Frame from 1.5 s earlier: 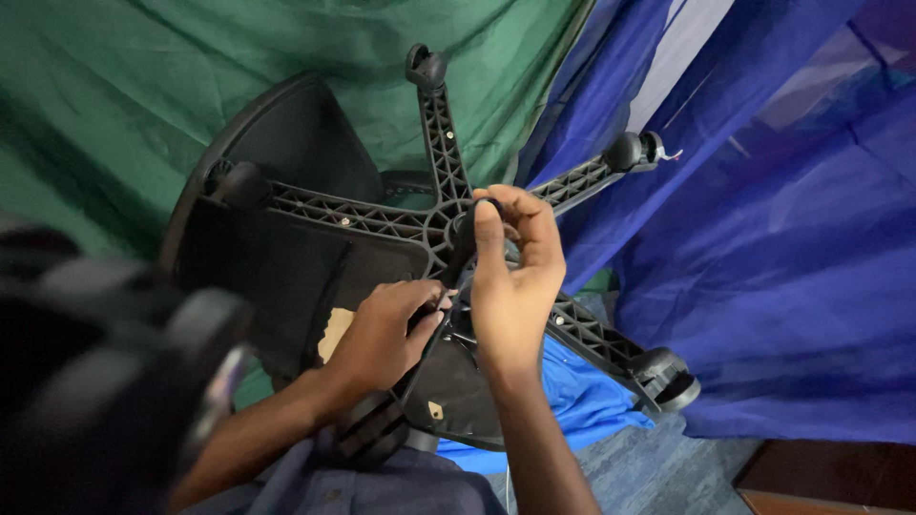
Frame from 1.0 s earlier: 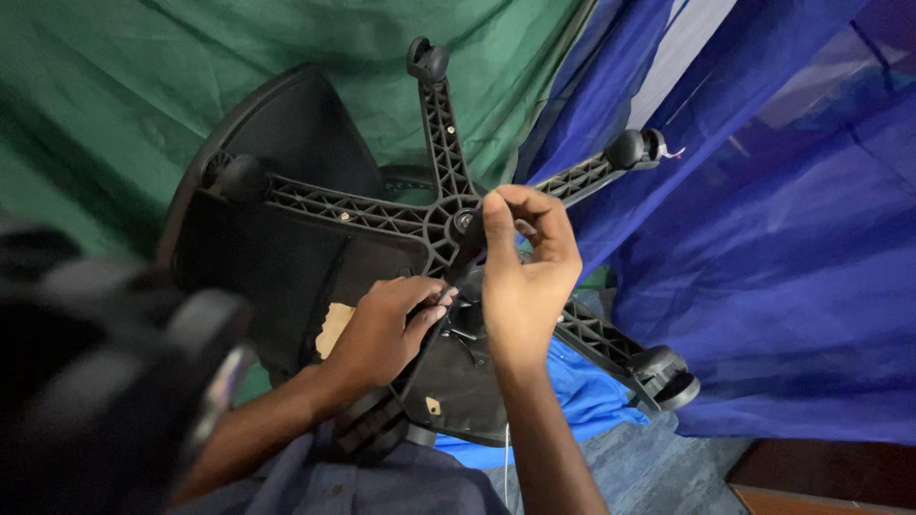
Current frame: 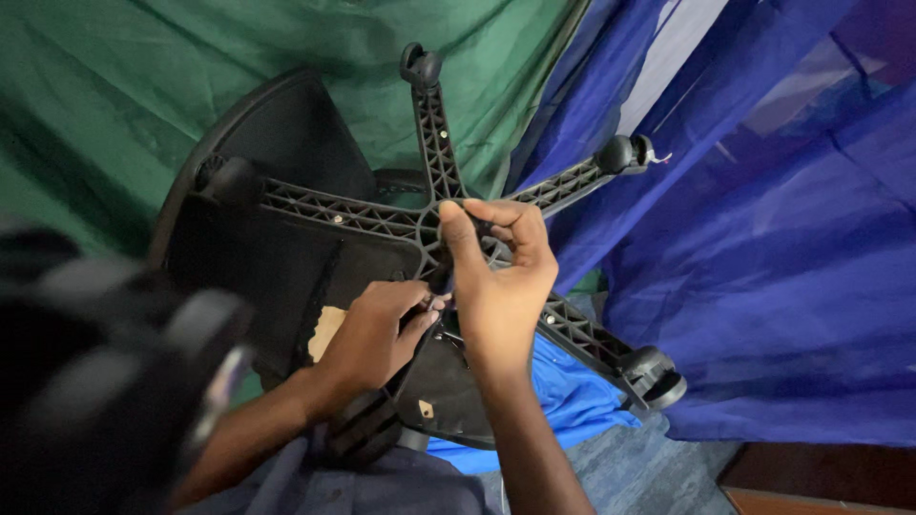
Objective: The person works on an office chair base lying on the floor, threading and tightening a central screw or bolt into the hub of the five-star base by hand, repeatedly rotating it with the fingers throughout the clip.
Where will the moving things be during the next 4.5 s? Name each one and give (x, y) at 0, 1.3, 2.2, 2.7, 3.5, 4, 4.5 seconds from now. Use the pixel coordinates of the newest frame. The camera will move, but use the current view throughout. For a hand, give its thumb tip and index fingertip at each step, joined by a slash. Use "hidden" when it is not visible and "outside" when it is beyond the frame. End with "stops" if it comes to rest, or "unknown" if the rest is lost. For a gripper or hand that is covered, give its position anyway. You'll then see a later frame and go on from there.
black-handled screwdriver: (448, 257) (463, 244) (456, 248) (444, 246) (440, 250) (455, 242) (447, 245)
left hand: (435, 315)/(429, 306) (432, 316)/(436, 286) (431, 314)/(436, 293) (434, 314)/(434, 306) (432, 316)/(432, 301) stops
right hand: (453, 213)/(466, 209) (487, 207)/(488, 198) (471, 210)/(481, 198) (459, 205)/(462, 203) (454, 214)/(464, 201) (475, 209)/(481, 200) (458, 206)/(466, 197)

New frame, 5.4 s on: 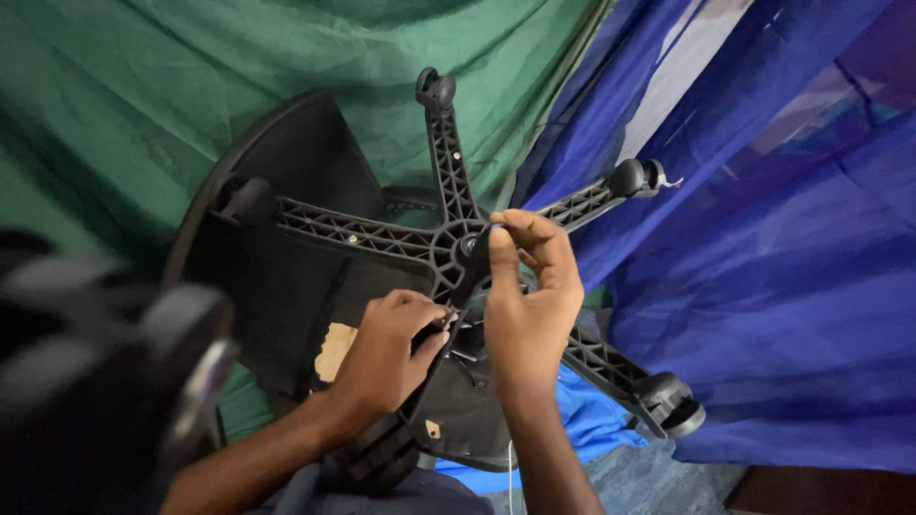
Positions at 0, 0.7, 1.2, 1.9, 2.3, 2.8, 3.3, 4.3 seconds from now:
right hand: (497, 231)/(498, 220) (490, 246)/(494, 235) (478, 245)/(481, 231) (472, 239)/(489, 232) (492, 240)/(497, 227) (498, 240)/(491, 230) (495, 238)/(493, 228) (495, 236)/(500, 232)

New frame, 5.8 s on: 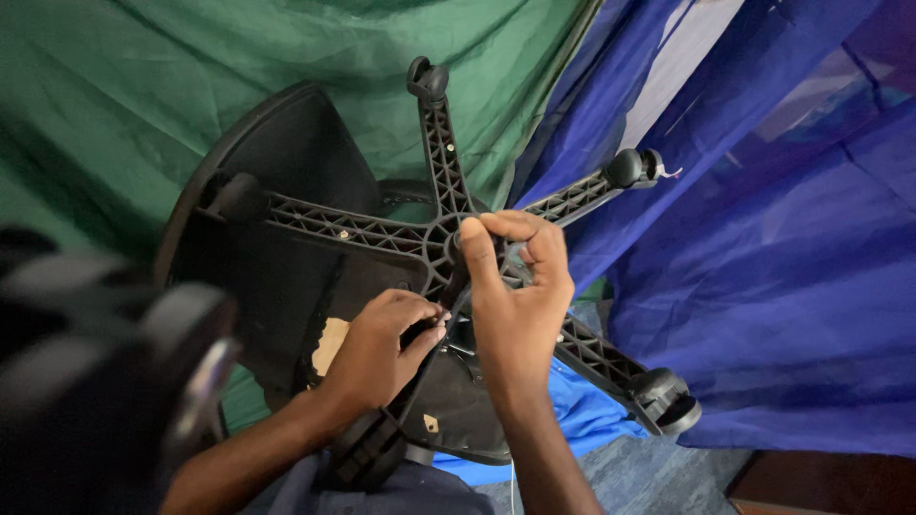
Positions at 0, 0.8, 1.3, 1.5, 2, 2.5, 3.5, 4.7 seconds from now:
right hand: (477, 226)/(484, 224) (469, 229)/(476, 217) (463, 231)/(470, 220) stops

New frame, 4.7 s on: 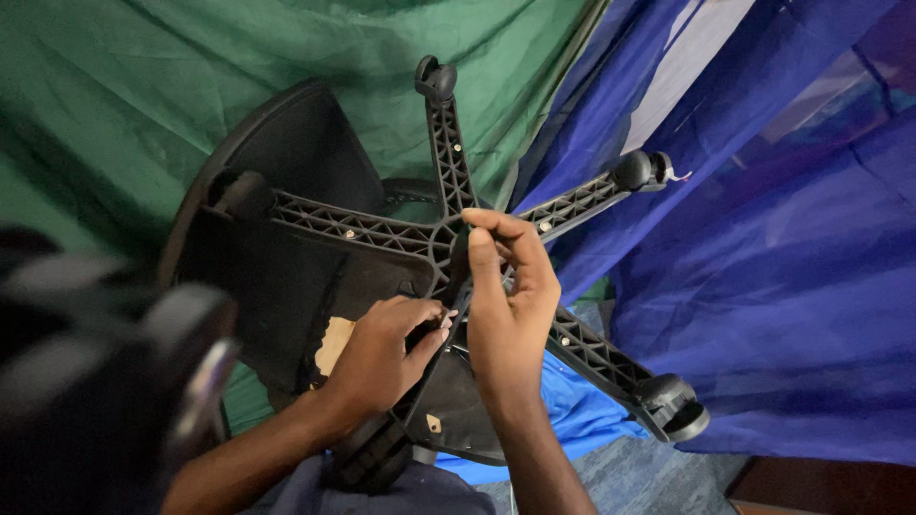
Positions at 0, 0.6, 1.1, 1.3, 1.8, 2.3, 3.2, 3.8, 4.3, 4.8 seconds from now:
black-handled screwdriver: (458, 265) (460, 265) (450, 269) (445, 280) (449, 276) (446, 276) (446, 266) stops
right hand: (476, 233)/(470, 219) (476, 231)/(472, 220) (464, 235)/(466, 223) (448, 237)/(473, 234) (452, 228)/(474, 231) (453, 232)/(468, 228) (459, 239)/(460, 223) (449, 241)/(455, 230) stops

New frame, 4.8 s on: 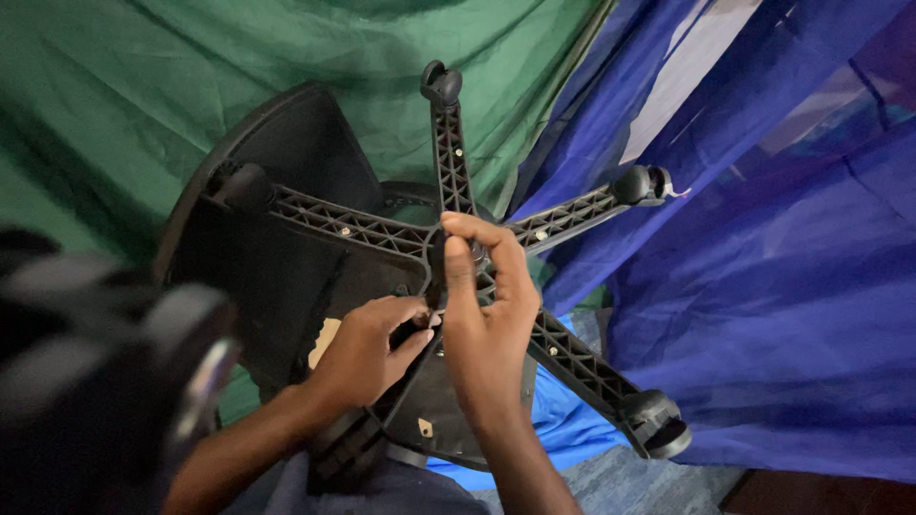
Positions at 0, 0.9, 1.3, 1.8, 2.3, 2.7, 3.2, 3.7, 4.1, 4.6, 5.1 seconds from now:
right hand: (451, 242)/(451, 230) (456, 240)/(468, 234) (447, 240)/(467, 240) (441, 237)/(460, 236) (440, 239)/(461, 235) (458, 240)/(456, 225) (464, 238)/(462, 224) (462, 236)/(462, 223) (445, 236)/(459, 236) (437, 236)/(453, 238) (448, 235)/(469, 232)

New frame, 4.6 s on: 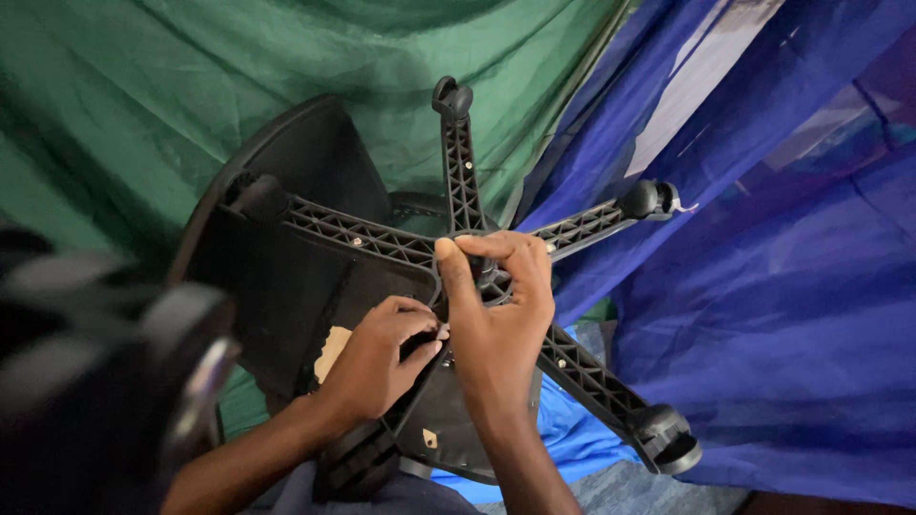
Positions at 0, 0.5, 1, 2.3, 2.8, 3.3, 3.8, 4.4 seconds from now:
black-handled screwdriver: (445, 288) (454, 287) (455, 290) (466, 273) (463, 278) (455, 279) stops
right hand: (447, 247)/(463, 249) (459, 247)/(480, 245) (462, 251)/(480, 249) (486, 252)/(481, 238) (476, 257)/(478, 239) (468, 253)/(474, 242) (463, 247)/(475, 243) (465, 247)/(471, 235)

